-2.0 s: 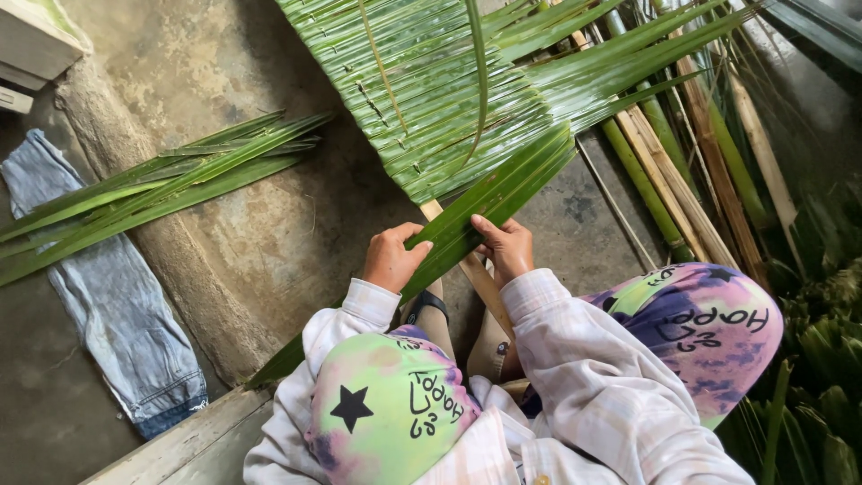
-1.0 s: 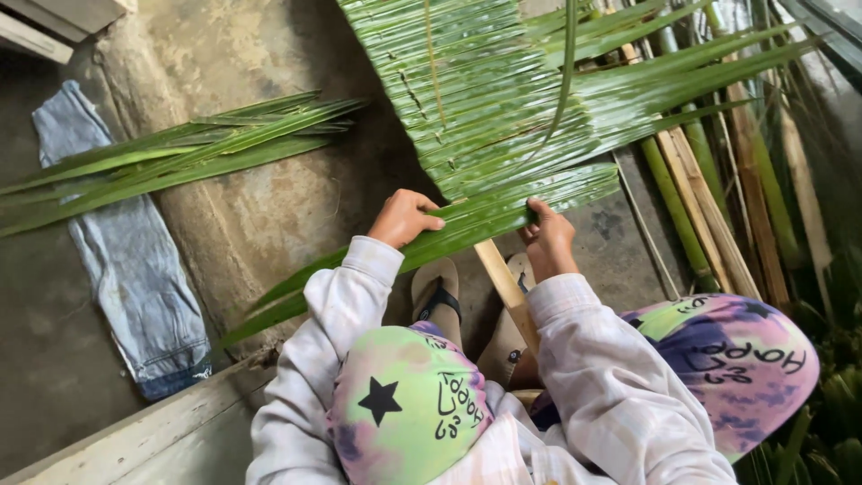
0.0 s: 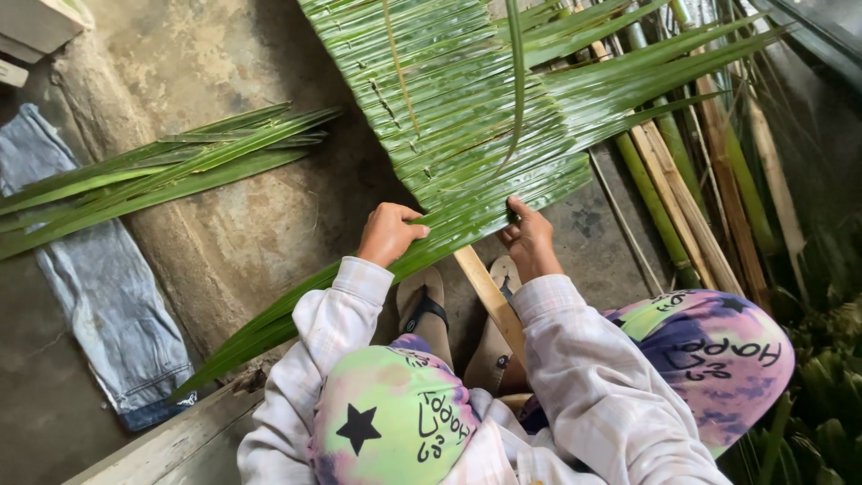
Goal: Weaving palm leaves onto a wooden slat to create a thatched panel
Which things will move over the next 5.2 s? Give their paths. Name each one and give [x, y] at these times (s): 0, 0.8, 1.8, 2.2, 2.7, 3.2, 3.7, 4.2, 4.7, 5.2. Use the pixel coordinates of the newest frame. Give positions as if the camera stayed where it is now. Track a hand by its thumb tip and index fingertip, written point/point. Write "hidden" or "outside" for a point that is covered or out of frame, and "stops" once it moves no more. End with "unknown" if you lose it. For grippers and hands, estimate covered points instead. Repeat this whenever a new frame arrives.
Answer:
right hand: [510, 199]/[520, 208] [474, 209]/[484, 219] stops

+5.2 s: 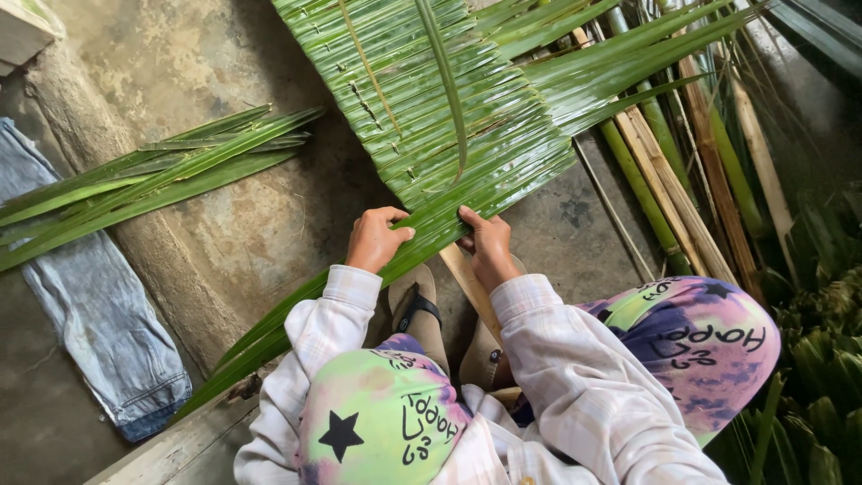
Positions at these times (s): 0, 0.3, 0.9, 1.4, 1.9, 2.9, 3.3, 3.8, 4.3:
long green palm leaf: [431, 229] [431, 230] [431, 229] [435, 226] [456, 220] [489, 203] [506, 198] stops
thatched palm panel on wooden slat: [416, 86] [416, 86] [416, 86] [416, 86] [416, 86] [416, 86] [416, 74] [409, 68] [413, 74]
left hand: [409, 229]/[406, 214] [409, 230]/[407, 215] [409, 228]/[406, 214] [413, 232]/[382, 207] [416, 225]/[399, 241] [445, 215]/[436, 215] stops
right hand: [461, 206]/[469, 211] [461, 207]/[470, 212] [459, 206]/[467, 212] [460, 206]/[468, 211] [459, 207]/[468, 212] [463, 209]/[475, 221] [479, 195]/[483, 215] [511, 164]/[521, 177] [513, 159]/[514, 171]

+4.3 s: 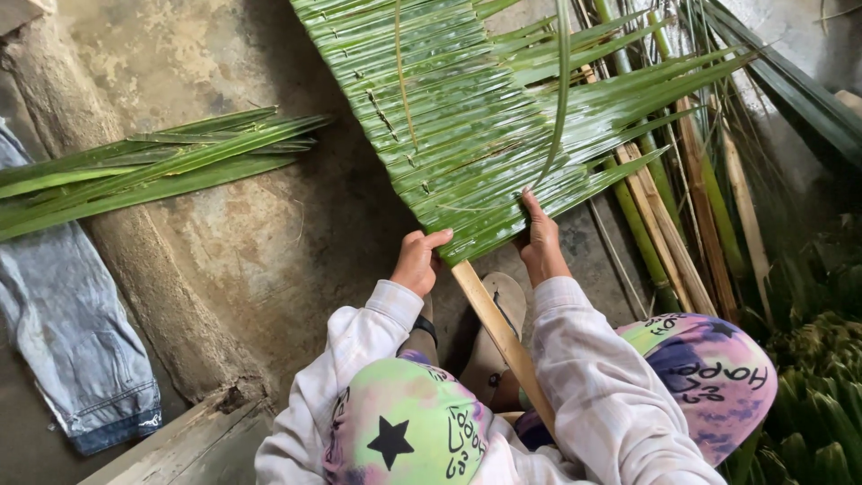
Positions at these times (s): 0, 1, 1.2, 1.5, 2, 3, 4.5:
long green palm leaf: [512, 220] [520, 228] [520, 240] [516, 231] [513, 211] [505, 206] [510, 202]
left hand: [452, 231]/[442, 232] [441, 231]/[454, 253] [440, 232]/[450, 255] [431, 224]/[442, 244] [434, 221]/[443, 244] [436, 207]/[432, 221] [454, 226]/[453, 243]
right hand: [525, 188]/[522, 199] [543, 205]/[547, 225] [543, 215]/[546, 238] [540, 215]/[541, 235] [536, 193]/[536, 211] [534, 172]/[536, 195] [461, 192]/[470, 208]

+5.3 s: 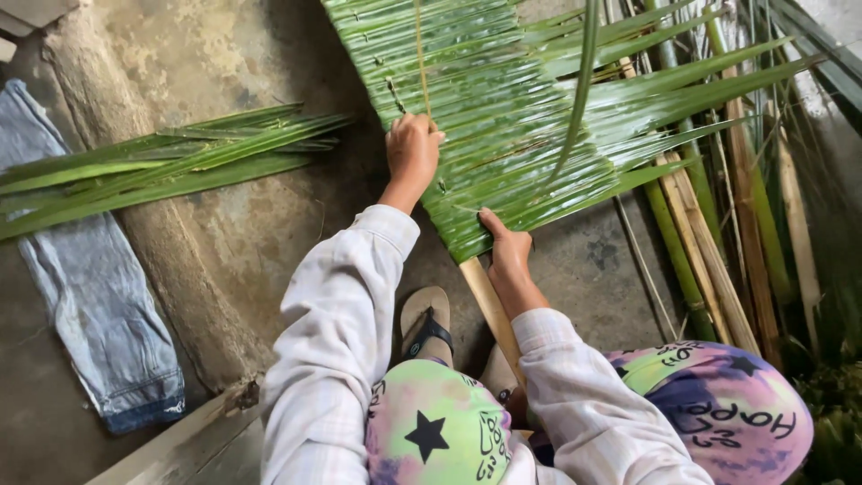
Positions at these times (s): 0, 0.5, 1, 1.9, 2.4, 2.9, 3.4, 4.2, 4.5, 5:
thin stitching strip: [585, 78] [631, 143] [728, 307] [763, 277] [676, 429] [712, 299] [608, 203] [632, 193] [639, 201] [636, 201]
left hand: [441, 136]/[432, 132] [436, 170]/[433, 172] [453, 201]/[445, 203] [462, 207]/[451, 208] [457, 211]/[441, 197] [447, 248]/[450, 250] [440, 269]/[438, 260] [447, 257]/[452, 264] stops

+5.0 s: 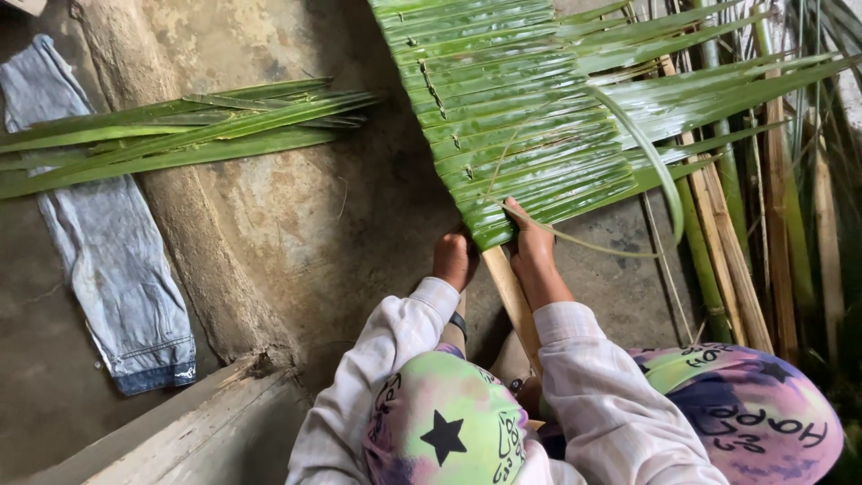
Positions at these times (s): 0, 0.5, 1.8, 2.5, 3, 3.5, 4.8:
thatched palm panel on wooden slat: [494, 84] [496, 85] [495, 77] [491, 73] [489, 74] [492, 74] [500, 67]
thin stitching strip: [671, 195] [663, 192] [627, 174] [477, 112] [484, 154] [503, 122] [606, 155]
left hand: [469, 239]/[472, 247] [478, 244]/[478, 249] [516, 207]/[507, 201] outside [462, 124]/[460, 129] [476, 135]/[475, 131] [561, 273]/[554, 279]
right hand: [501, 194]/[508, 205] [502, 198]/[509, 203] [496, 208]/[505, 215] [496, 204]/[499, 202] [493, 195]/[505, 201] [490, 196]/[503, 202] [530, 227]/[529, 237]

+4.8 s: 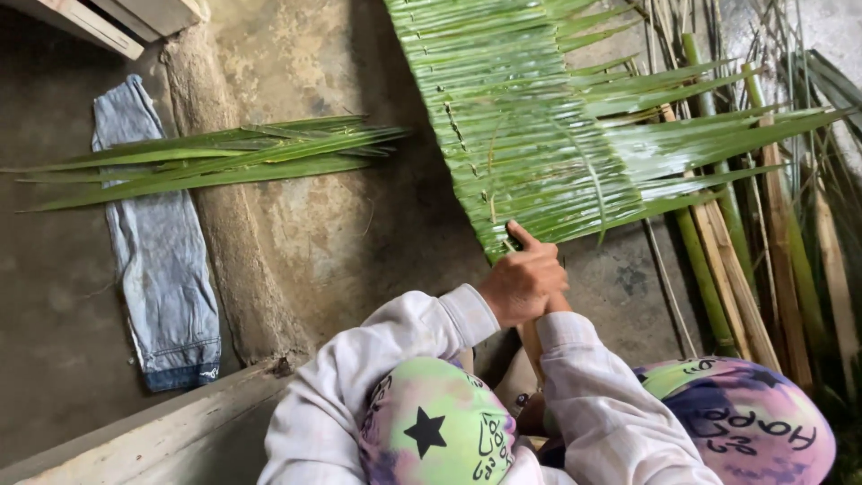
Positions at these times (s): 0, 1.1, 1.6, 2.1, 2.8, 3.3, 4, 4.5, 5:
thatched palm panel on wooden slat: [509, 110] [508, 119] [504, 117] [498, 102] [491, 76] [491, 49] [486, 57] stops
thin stitching strip: [590, 175] [666, 230] [716, 215] [663, 195] [741, 260] stops
left hand: [560, 288]/[553, 293] [528, 266]/[524, 269] [540, 277]/[535, 285] [531, 288]/[538, 286] [470, 240]/[456, 227] [492, 207]/[471, 180] [456, 258]/[459, 228] [495, 370]/[499, 339] [459, 330]/[477, 309]
right hand: [534, 250]/[533, 259] [505, 229]/[511, 246] [509, 234]/[513, 255] [532, 220]/[526, 245] [543, 220]/[517, 238] [561, 233]/[498, 268] [573, 329]/[589, 311] outside/[811, 469] outside

